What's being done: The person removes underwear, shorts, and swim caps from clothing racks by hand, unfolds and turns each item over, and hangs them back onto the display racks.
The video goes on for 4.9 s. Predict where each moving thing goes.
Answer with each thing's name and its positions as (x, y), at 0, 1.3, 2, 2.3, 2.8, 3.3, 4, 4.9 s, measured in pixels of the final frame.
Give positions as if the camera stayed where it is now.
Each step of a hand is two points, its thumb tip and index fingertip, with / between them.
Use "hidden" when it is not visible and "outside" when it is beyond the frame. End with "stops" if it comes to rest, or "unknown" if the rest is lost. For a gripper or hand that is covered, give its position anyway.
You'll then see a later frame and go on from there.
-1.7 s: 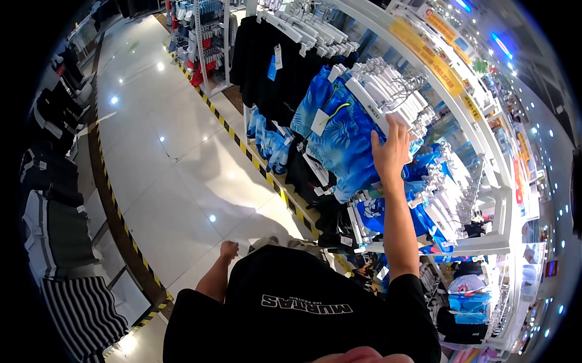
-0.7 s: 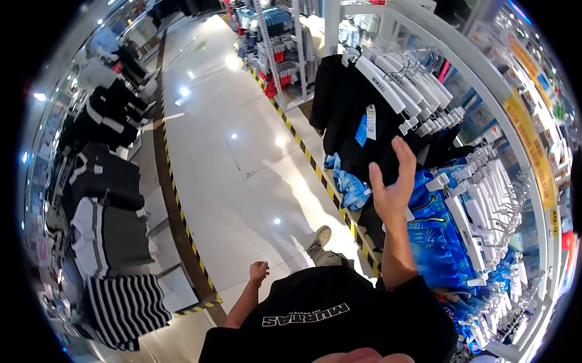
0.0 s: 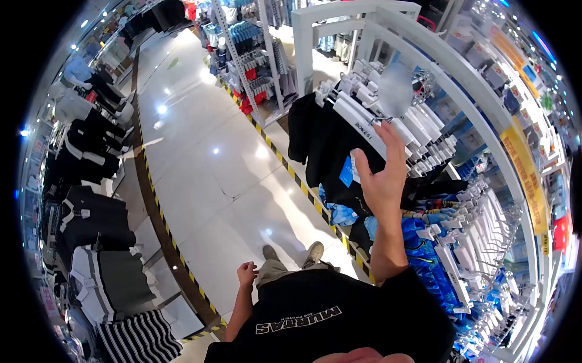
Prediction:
black shorts on a white hanger: (344, 154) (323, 170) (311, 163) (308, 163) (279, 172) (284, 198) (290, 162) (281, 119)
left hand: (252, 262)/(254, 263) (269, 146)/(276, 148) (263, 159)/(265, 159) (262, 165)/(265, 163) (259, 161)/(273, 134) (248, 200)/(251, 192) (256, 182)/(265, 174) (226, 191)/(225, 194)
right hand: (361, 152)/(379, 129) (349, 178)/(365, 180) (331, 174)/(345, 176) (331, 175)/(345, 178) (318, 182)/(330, 180) (324, 167)/(341, 162) (365, 131)/(377, 126) (273, 136)/(281, 124)

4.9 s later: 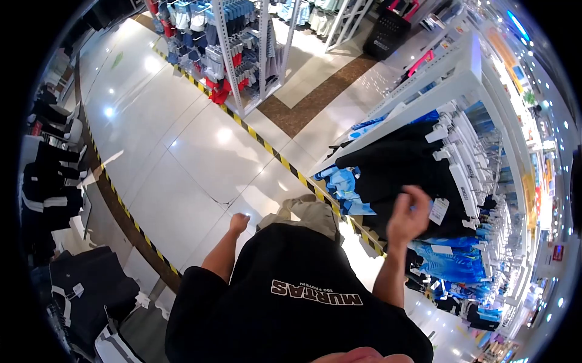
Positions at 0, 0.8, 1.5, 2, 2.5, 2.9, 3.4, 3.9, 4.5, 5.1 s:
navy underwear with blue card packaging: hidden hidden hidden (218, 28) (218, 28) (218, 28) (218, 28) (215, 27) (187, 37) (177, 36)
left hand: (249, 216)/(247, 219) (216, 230)/(218, 235) (189, 203)/(188, 208) (170, 177)/(171, 181) (139, 127)/(141, 131) (140, 143)/(141, 148) (134, 104)/(134, 109) (163, 47)/(164, 50) (165, 27)/(182, 19) (167, 23)/(167, 32)
right hand: (397, 197)/(410, 186) (284, 165)/(288, 165) (212, 123)/(214, 122) (260, 129)/(263, 129) (196, 64)/(207, 55) (187, 18)/(198, 5) (195, 14)/(205, 2) (201, 16)/(213, 12) (190, 16)/(191, 17) (182, 19)/(184, 21)

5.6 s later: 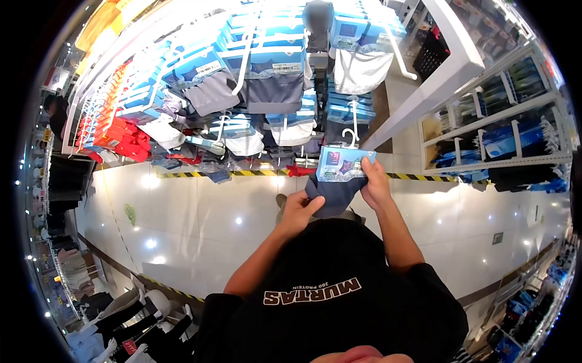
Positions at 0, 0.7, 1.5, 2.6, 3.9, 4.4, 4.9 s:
navy underwear with blue card packaging: (339, 180) (357, 174) (343, 133) (348, 135) stops
white underwear with blue card packaging: (292, 129) (292, 129) (295, 130) (313, 178) (324, 189) (315, 180) (316, 180)
left hand: (322, 197)/(326, 191) (332, 195)/(333, 195) (286, 128)/(272, 114) (297, 190)/(302, 180) (313, 187)/(325, 178) (318, 192)/(316, 183) (312, 190)/(305, 182)
right hand: (364, 158)/(353, 154) (380, 157)/(373, 153) (357, 143)/(362, 137) (335, 173)/(335, 171) (335, 174)/(330, 171) (329, 184)/(332, 167) (337, 179)/(339, 167)

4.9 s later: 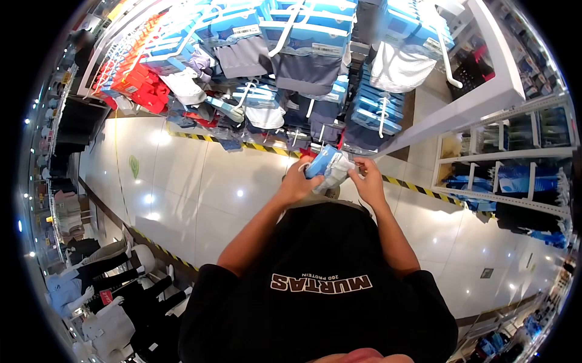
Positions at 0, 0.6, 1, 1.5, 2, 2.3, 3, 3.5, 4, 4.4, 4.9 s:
white underwear with blue card packaging: (329, 168) (312, 133) (318, 113) stops
dark gray underwear with blue card packaging: (306, 63) (306, 63) (306, 63) (313, 61) (311, 105) (335, 155) (327, 169) (328, 161) (326, 160) (328, 171) (319, 116)
left hand: (323, 177)/(318, 167) (309, 127)/(301, 118) (293, 111)/(278, 94) (298, 47)/(286, 23) (287, 105)/(281, 93) (309, 155)/(305, 147) (321, 179)/(321, 167) (318, 166)/(317, 162) (317, 168)/(322, 165) (324, 180)/(316, 170) (292, 151)/(283, 138)
right hand: (350, 171)/(355, 161) (345, 183)/(349, 172) (342, 184)/(347, 174) (340, 186)/(344, 174) (343, 186)/(346, 173) (342, 181)/(344, 157) (345, 171)/(344, 163) (341, 178)/(351, 175) (323, 189)/(322, 179) (346, 174)/(359, 145) (333, 112)/(339, 97)

